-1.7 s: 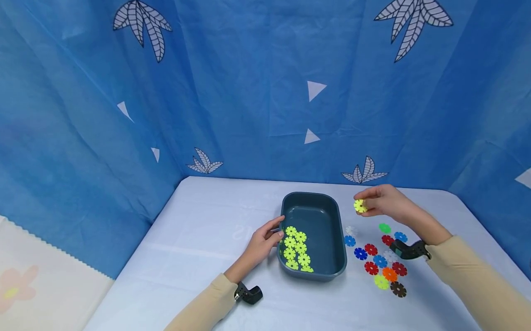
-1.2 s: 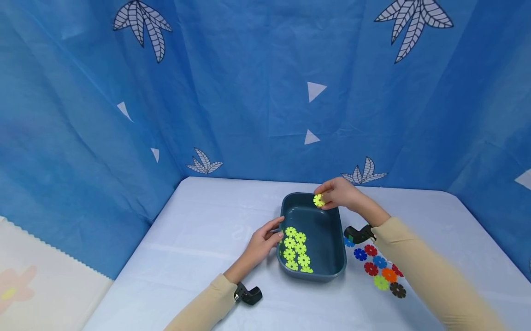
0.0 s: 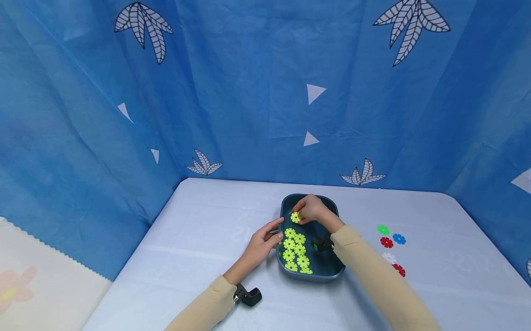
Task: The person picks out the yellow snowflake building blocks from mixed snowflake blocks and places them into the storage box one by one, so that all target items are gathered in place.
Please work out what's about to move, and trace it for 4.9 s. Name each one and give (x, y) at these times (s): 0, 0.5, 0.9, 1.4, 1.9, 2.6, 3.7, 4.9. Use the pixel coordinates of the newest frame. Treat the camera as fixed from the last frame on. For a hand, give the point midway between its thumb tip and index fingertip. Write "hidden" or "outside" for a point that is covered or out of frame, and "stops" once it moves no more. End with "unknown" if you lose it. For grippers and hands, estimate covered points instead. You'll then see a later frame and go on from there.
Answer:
right hand: (296, 216) (293, 217) (293, 215) (293, 215) (307, 205) (354, 213) (386, 274) (381, 284)

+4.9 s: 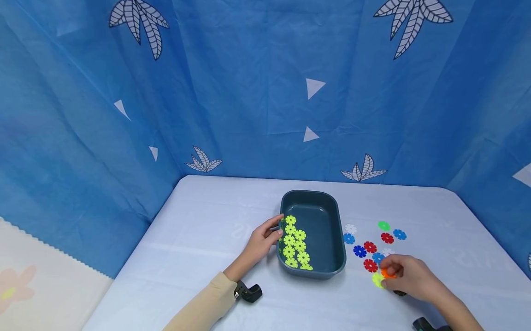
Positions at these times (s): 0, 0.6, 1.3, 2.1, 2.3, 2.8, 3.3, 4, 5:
yellow snowflake block: (379, 279) (377, 279) (375, 277) (377, 277) (383, 276) (390, 273) (399, 269) (394, 262) (355, 217)
right hand: (381, 279) (379, 286) (377, 285) (385, 282) (389, 278) (387, 269) (395, 267) (392, 260) (356, 213)

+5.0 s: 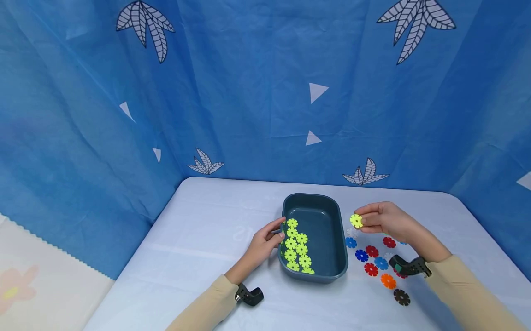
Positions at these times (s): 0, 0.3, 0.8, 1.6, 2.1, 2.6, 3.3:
yellow snowflake block: (357, 221) (342, 212) (315, 212) (302, 221) (303, 225) stops
right hand: (358, 217) (343, 209) (316, 210) (304, 219) (305, 223) (304, 223) unknown

